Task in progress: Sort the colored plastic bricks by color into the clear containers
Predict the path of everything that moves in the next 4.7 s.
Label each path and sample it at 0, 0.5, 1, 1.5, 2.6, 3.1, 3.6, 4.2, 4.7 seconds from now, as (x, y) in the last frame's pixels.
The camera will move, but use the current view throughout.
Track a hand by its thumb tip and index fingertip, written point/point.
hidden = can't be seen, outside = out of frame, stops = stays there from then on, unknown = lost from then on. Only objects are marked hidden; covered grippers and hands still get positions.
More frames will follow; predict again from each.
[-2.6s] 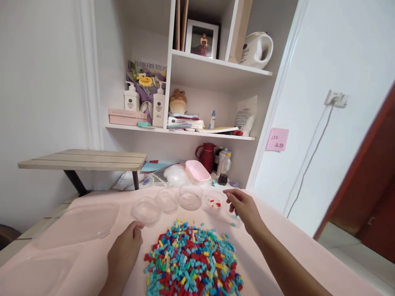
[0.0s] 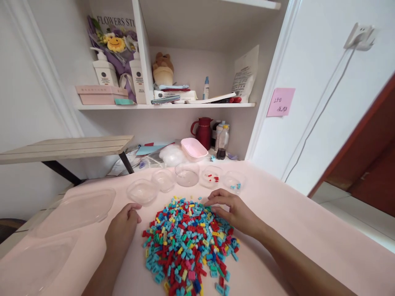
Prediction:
right hand: (213, 210)/(205, 208) (214, 223)/(206, 225) (211, 223)/(201, 223) (215, 226)/(205, 240) (218, 207)/(207, 204) (217, 211)/(208, 208) (217, 207)/(210, 206) (214, 212)/(205, 210) (213, 213)/(203, 210)

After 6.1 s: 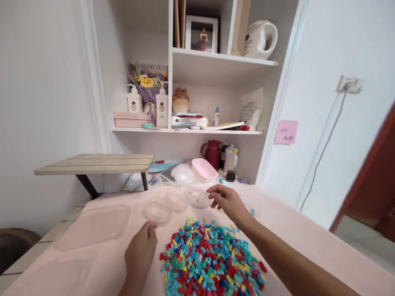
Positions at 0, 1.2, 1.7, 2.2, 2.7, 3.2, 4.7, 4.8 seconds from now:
teal green brick: hidden hidden (225, 229) (223, 223) (197, 193) stops
right hand: (213, 195)/(208, 194) (229, 231)/(223, 231) (227, 232)/(222, 234) (225, 221)/(223, 225) (212, 184)/(210, 180) (236, 219)/(230, 218) (217, 186)/(215, 181) (222, 190)/(218, 188)

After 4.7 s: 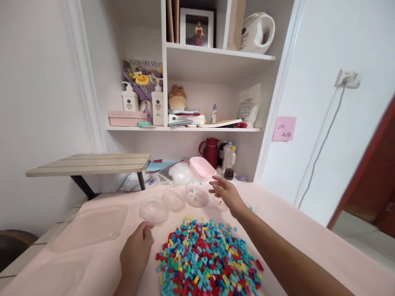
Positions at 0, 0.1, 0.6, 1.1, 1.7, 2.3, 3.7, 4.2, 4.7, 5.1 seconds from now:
teal green brick: hidden hidden hidden hidden (213, 224) (215, 199) hidden hidden hidden hidden
right hand: (214, 185)/(212, 179) (218, 189)/(215, 187) (236, 211)/(230, 212) (225, 225)/(216, 215) (220, 228)/(210, 224) (224, 200)/(215, 199) (248, 248)/(266, 273) (237, 245)/(228, 244) outside (240, 248)/(227, 247)

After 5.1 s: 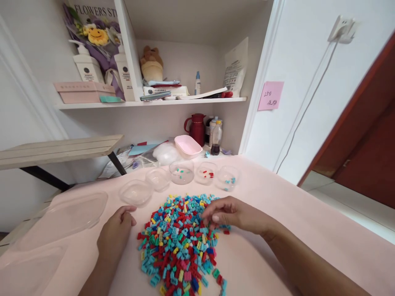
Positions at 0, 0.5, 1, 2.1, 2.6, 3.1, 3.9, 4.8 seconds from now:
green brick: (216, 273) (216, 273) (216, 273) (219, 221) (177, 170) stops
right hand: (215, 220)/(204, 220) (227, 214)/(226, 216) (230, 220)/(223, 218) (222, 226)/(220, 224) (189, 155)/(187, 151) (204, 185)/(200, 187) (224, 209)/(217, 209) (224, 216)/(218, 211)

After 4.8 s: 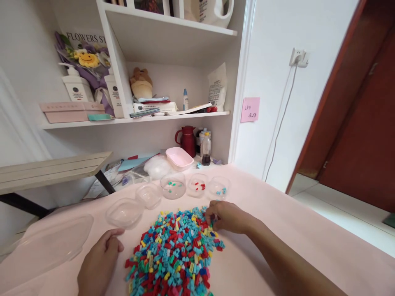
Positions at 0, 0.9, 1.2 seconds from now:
right hand: (217, 231)/(211, 227) (204, 212)/(206, 216) (206, 226)/(207, 229)

